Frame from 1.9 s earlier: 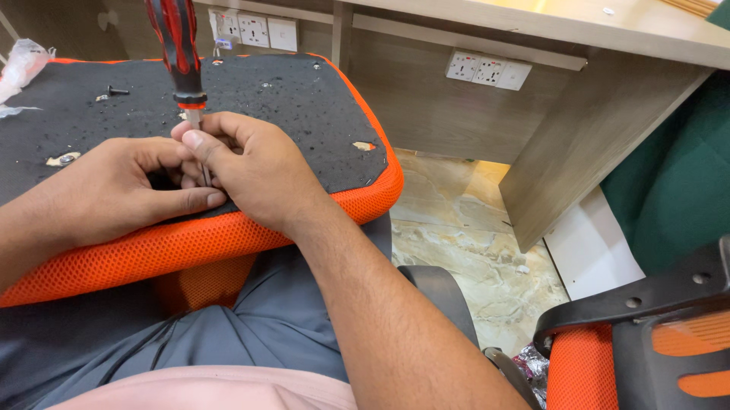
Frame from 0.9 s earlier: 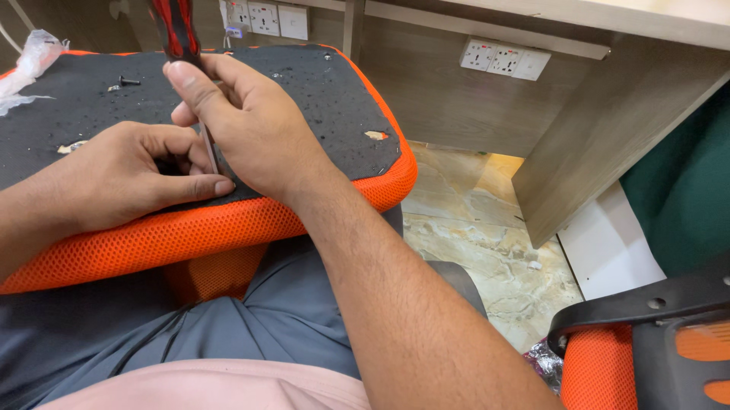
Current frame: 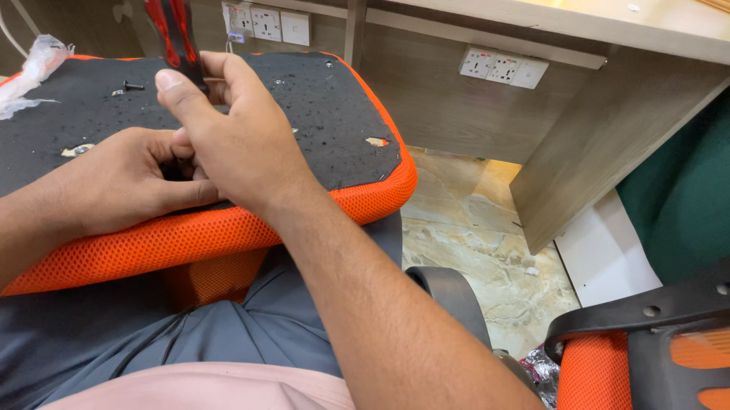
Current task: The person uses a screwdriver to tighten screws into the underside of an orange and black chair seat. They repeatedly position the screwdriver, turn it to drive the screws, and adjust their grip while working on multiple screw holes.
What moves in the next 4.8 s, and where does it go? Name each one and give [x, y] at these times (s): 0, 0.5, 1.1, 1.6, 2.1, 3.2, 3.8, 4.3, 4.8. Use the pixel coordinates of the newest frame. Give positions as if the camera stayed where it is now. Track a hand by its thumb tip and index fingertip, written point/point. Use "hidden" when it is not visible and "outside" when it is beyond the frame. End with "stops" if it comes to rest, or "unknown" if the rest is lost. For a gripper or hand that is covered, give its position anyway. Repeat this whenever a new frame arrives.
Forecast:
red and black screwdriver: [186, 65] [198, 72] [197, 72] [202, 78] [199, 78] [194, 82] [191, 68] [193, 62] [204, 64]
left hand: [226, 185]/[223, 184] [220, 187]/[212, 188] [218, 184]/[223, 179] [219, 181]/[209, 185] [219, 190]/[203, 190] [220, 182]/[220, 181] [223, 187]/[212, 195] [221, 184]/[214, 196] [216, 187]/[221, 181]
right hand: [169, 73]/[177, 58] [177, 86]/[195, 70] [188, 95]/[187, 81] [201, 137]/[202, 133] [188, 140]/[212, 145] [204, 142]/[202, 133] [181, 89]/[176, 78] [180, 79]/[183, 63] [189, 87]/[204, 66]

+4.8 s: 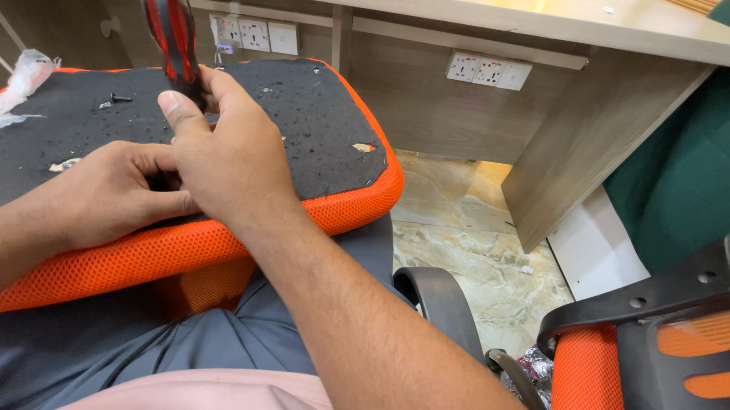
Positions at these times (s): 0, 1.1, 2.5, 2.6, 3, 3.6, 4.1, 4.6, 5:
red and black screwdriver: [186, 77] [188, 62] [237, 61] [230, 60] [237, 66] [341, 105] [320, 109] [303, 122] [302, 114]
orange and black chair seat: [190, 165] [190, 165] [190, 165] [190, 165] [190, 165] [190, 165] [195, 165] [206, 168] [209, 176]
left hand: [202, 198]/[208, 191] [208, 195]/[207, 198] [215, 201]/[200, 204] [211, 201]/[196, 206] [208, 202]/[186, 207] [211, 201]/[199, 207] [212, 165]/[215, 140] [240, 145]/[230, 141] [243, 157]/[238, 155]
right hand: [172, 100]/[187, 80] [121, 44]/[156, 96] [189, 33]/[216, 90] [181, 36]/[201, 94] [204, 47]/[193, 101] [352, 56]/[329, 96] [335, 57]/[304, 101] [315, 72]/[283, 118] [298, 68]/[284, 101]

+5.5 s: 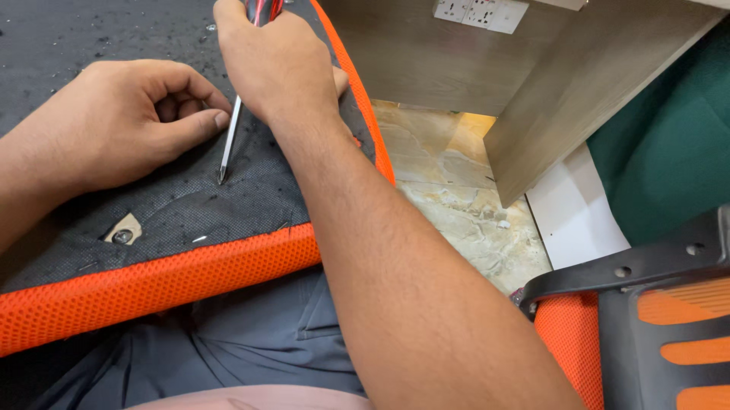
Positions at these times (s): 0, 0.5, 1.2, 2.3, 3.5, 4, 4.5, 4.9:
red and black screwdriver: [253, 40] outside outside outside outside outside outside [201, 5]
orange and black chair seat: [160, 142] [133, 136] [142, 145] [129, 155] stops
small black screw: hidden [240, 139] [236, 151] hidden hidden [229, 152] hidden hidden
left hand: [217, 122]/[215, 116] [231, 162]/[226, 157] [225, 160]/[213, 157] [240, 156]/[235, 141] [241, 146]/[234, 148] [232, 138]/[242, 145] [221, 146]/[218, 136] [238, 155]/[228, 147]
right hand: outside/[249, 49] outside outside outside outside outside/[175, 0] outside outside/[147, 16]

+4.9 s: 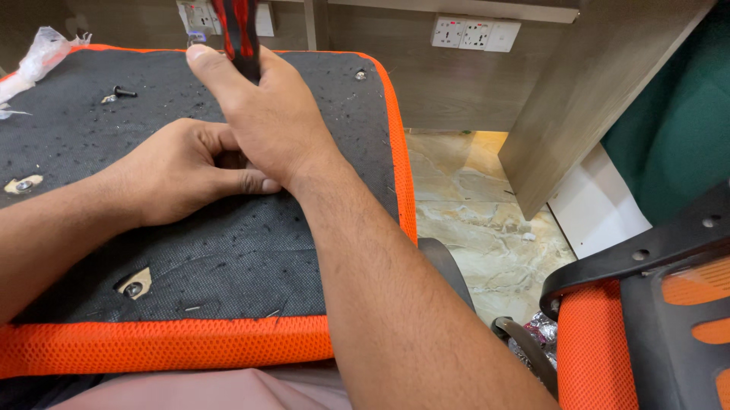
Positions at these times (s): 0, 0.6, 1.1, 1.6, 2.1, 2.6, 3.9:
red and black screwdriver: [244, 59] [211, 62] [227, 63] [213, 61] [243, 56] [226, 59] [224, 55]
left hand: [274, 183]/[266, 176] [258, 177]/[255, 178] [253, 181]/[253, 179] [264, 186]/[253, 184] [262, 187]/[254, 182] [263, 186]/[245, 184] [272, 167]/[244, 150]
right hand: [199, 48]/[201, 72] [211, 77]/[207, 71] [223, 120]/[236, 72] [230, 114]/[224, 115] [238, 110]/[222, 116] [234, 132]/[240, 116] [228, 118]/[216, 114]

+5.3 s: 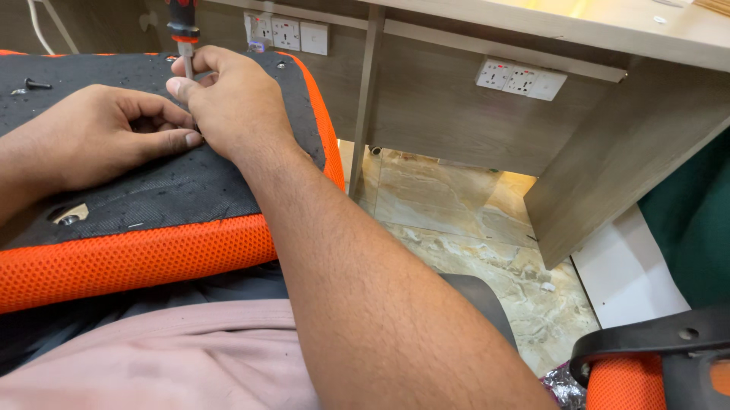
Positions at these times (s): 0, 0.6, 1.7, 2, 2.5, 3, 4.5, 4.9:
red and black screwdriver: [182, 25] [183, 25] [194, 27] [192, 25] [182, 30] [190, 29] [163, 111] [165, 112]
left hand: [195, 140]/[193, 138] [202, 138]/[198, 137] [210, 144]/[194, 149] [210, 144]/[188, 151] [213, 145]/[193, 145] [210, 145]/[204, 144] [184, 128]/[170, 112] [185, 128]/[169, 112]
right hand: [172, 83]/[182, 71] [181, 89]/[186, 69] [188, 92]/[187, 75] [199, 88]/[189, 80] [193, 94]/[186, 87] [188, 92]/[192, 79] [196, 142]/[203, 140] [204, 141]/[195, 141]

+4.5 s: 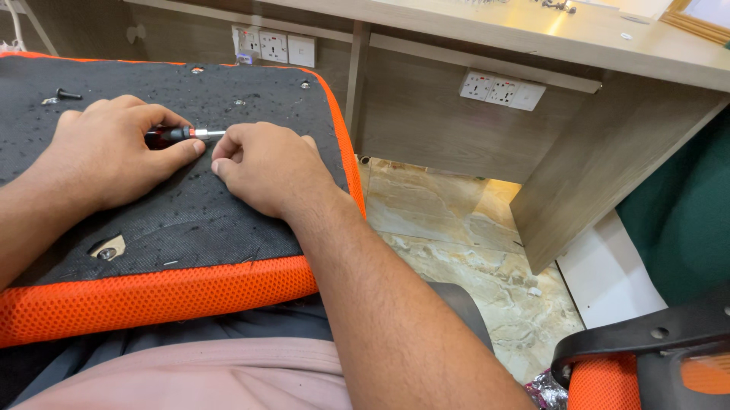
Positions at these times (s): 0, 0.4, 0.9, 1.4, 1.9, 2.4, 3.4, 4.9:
right hand: [213, 167]/[218, 164] [220, 165]/[209, 165] [217, 165]/[231, 149] [224, 171]/[208, 170] [217, 170]/[234, 154] [234, 173]/[208, 161] [198, 170]/[206, 164] [221, 166]/[226, 150]

